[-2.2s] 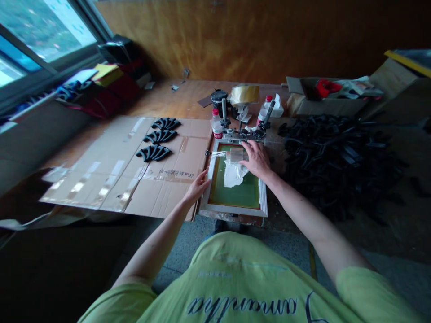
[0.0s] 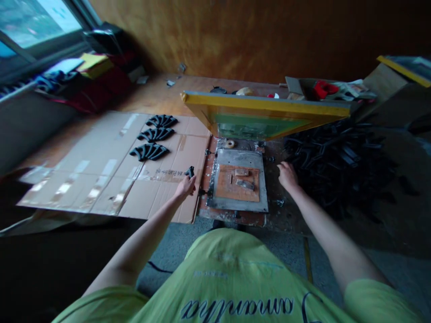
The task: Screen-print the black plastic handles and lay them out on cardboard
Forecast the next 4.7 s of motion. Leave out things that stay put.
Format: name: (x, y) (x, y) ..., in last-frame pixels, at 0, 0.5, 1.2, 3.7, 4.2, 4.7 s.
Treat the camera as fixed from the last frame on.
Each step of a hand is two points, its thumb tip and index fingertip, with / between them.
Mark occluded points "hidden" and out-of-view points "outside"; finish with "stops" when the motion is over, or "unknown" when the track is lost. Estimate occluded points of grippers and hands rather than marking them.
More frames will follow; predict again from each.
hinged screen-printing frame with green mesh: (255, 118) (255, 118) (241, 178) (255, 117) (255, 117) (241, 178)
black plastic handle: (206, 182) (183, 184) stops
black plastic handle: hidden (255, 172) hidden hidden hidden (175, 185)
right hand: (277, 169)/(273, 171) (254, 175)/(256, 171) (270, 160)/(266, 160) (306, 178)/(300, 180) (251, 176)/(245, 173) (267, 160)/(264, 158)

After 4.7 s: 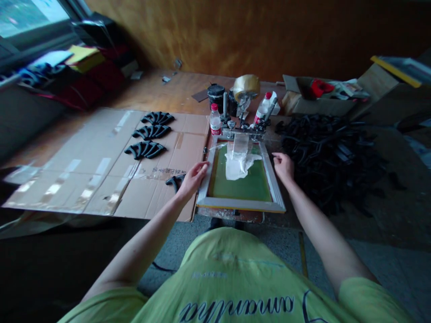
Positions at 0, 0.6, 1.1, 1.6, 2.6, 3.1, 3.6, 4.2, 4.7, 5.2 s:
hinged screen-printing frame with green mesh: (240, 176) (237, 176) (237, 176) (253, 115) (255, 113) (255, 113) (242, 170) (237, 176) (238, 175) (253, 128)
ink-covered squeegee: (240, 145) (247, 172) (237, 159) hidden hidden hidden (241, 139) (241, 174) (237, 168) hidden
black plastic handle: hidden hidden hidden (240, 176) hidden hidden (163, 186) stops
left hand: (206, 165)/(209, 164) (212, 178)/(209, 173) (212, 176)/(209, 169) (195, 116)/(208, 122) unknown
right hand: (266, 158)/(263, 156) (241, 180)/(241, 181) (237, 165)/(234, 155) (250, 167)/(255, 168) (287, 171)/(290, 177) (247, 172)/(254, 172) unknown

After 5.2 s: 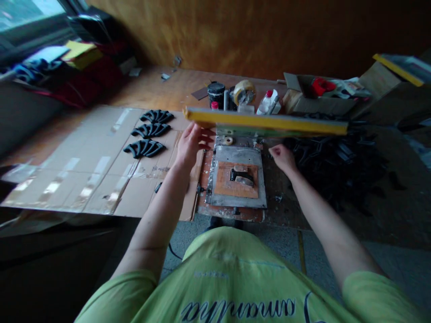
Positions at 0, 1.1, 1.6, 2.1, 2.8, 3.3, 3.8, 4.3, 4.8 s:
hinged screen-printing frame with green mesh: (255, 127) (261, 113) (261, 113) (244, 169) (238, 174) (238, 174) (255, 122) (259, 112) (259, 112)
ink-covered squeegee: hidden hidden hidden (243, 137) (243, 175) (236, 160) hidden hidden hidden
black plastic handle: (240, 176) hidden (156, 191) stops
black plastic handle: hidden hidden (235, 174) hidden hidden hidden (240, 175) (214, 179) (148, 206)

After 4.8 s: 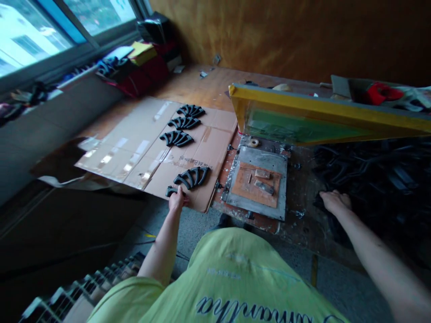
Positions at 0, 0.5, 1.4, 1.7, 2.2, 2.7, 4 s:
hinged screen-printing frame with green mesh: (306, 119) (306, 119) (306, 119) (306, 119) (306, 119) (271, 172) (264, 180)
ink-covered squeegee: hidden hidden hidden hidden hidden (273, 142) (269, 153)
black plastic handle: (203, 174) (205, 173) (181, 155) stops
black plastic handle: (197, 175) (198, 174) (174, 153) stops
black plastic handle: (189, 177) (190, 175) (167, 151) stops
black plastic handle: (181, 180) (183, 177) (159, 150) (162, 148) (162, 153) stops
black plastic handle: (172, 190) (175, 182) (152, 154) (153, 151) (154, 155) stops
black plastic handle: hidden hidden (267, 176) (258, 176) (254, 178) hidden hidden
left hand: (180, 185)/(185, 192) (190, 182)/(182, 182) (176, 162)/(171, 158) (176, 163)/(170, 156) (218, 125)/(218, 122) (232, 153)/(236, 156) (234, 168)/(232, 162)

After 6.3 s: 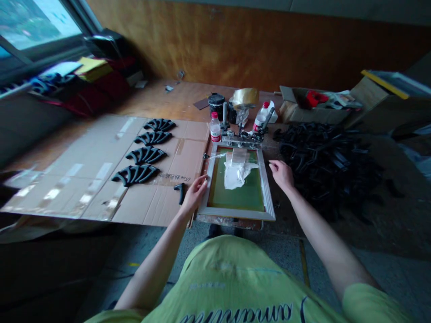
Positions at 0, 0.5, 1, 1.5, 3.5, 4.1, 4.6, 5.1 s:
hinged screen-printing frame with green mesh: (236, 181) (235, 181) (235, 182) (248, 149) (240, 170) (235, 181) (235, 181) (248, 144)
ink-covered squeegee: (239, 157) (240, 182) (237, 173) (241, 127) (241, 127) (238, 181) (238, 177) (241, 127)
left hand: (207, 182)/(208, 177) (210, 188)/(208, 181) (211, 186)/(208, 180) (193, 135)/(206, 138) (196, 160)/(206, 164) (210, 186)/(207, 180) (210, 186)/(207, 179) (194, 134)/(207, 138)
right hand: (267, 164)/(265, 161) (242, 186)/(239, 187) (236, 180)/(234, 176) (257, 166)/(258, 167) unknown

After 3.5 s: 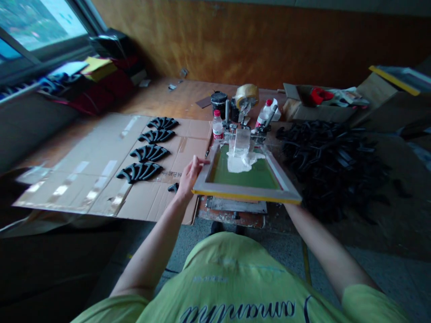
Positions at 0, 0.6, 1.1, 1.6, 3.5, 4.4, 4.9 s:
hinged screen-printing frame with green mesh: (242, 168) (237, 179) (238, 179) (251, 142) (242, 169) (237, 179) (239, 180)
ink-covered squeegee: (242, 140) (240, 178) (240, 175) (243, 124) (243, 124) (241, 172) (242, 151)
left hand: (198, 158)/(209, 162) (212, 184)/(209, 178) (213, 184)/(209, 177) (197, 131)/(210, 136) (202, 157)/(211, 159) (213, 182)/(211, 177) (211, 174)/(209, 169)

